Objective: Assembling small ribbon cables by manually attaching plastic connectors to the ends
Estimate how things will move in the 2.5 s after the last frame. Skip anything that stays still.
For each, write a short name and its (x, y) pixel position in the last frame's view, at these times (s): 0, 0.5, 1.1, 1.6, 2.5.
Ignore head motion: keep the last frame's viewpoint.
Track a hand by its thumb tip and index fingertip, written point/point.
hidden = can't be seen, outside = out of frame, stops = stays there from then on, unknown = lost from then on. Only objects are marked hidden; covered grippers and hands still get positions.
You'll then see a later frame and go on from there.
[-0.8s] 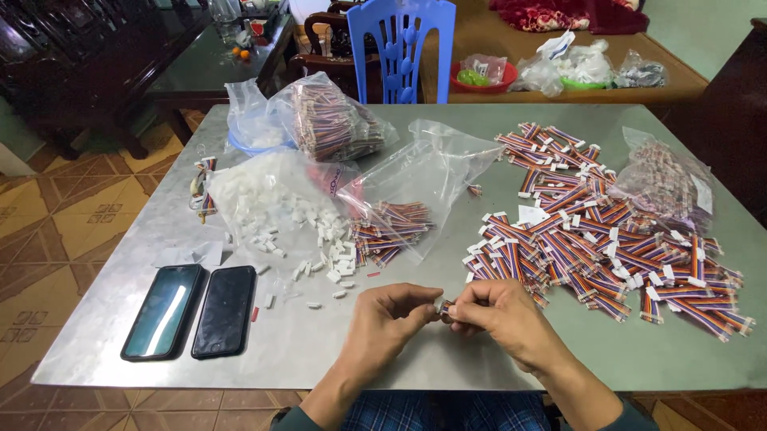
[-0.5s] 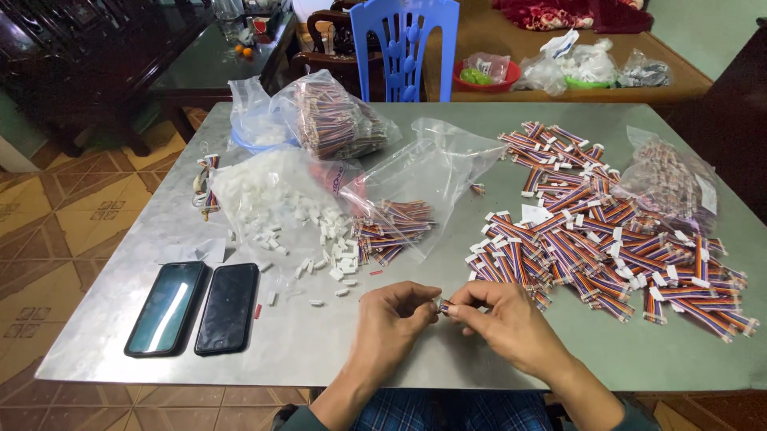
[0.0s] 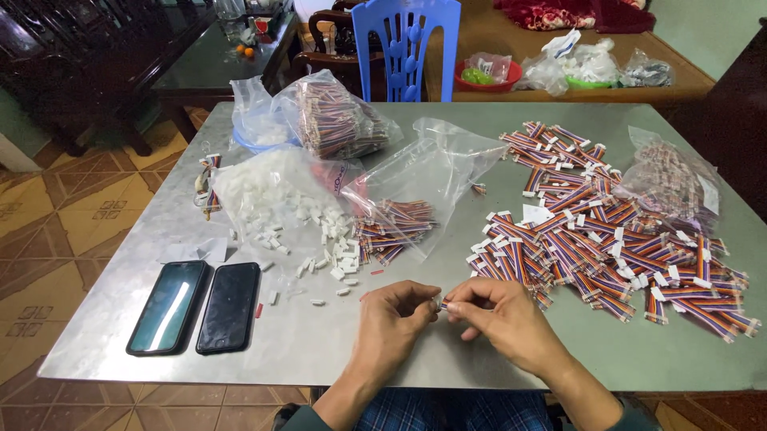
left hand: (434, 305)/(440, 294) (435, 304)/(443, 293) (434, 292)/(437, 306) (438, 296)/(439, 310) (429, 288)/(430, 309)
right hand: (451, 307)/(448, 315) (447, 311)/(452, 319) (440, 310)/(443, 313) (445, 304)/(444, 311) (432, 303)/(435, 315)

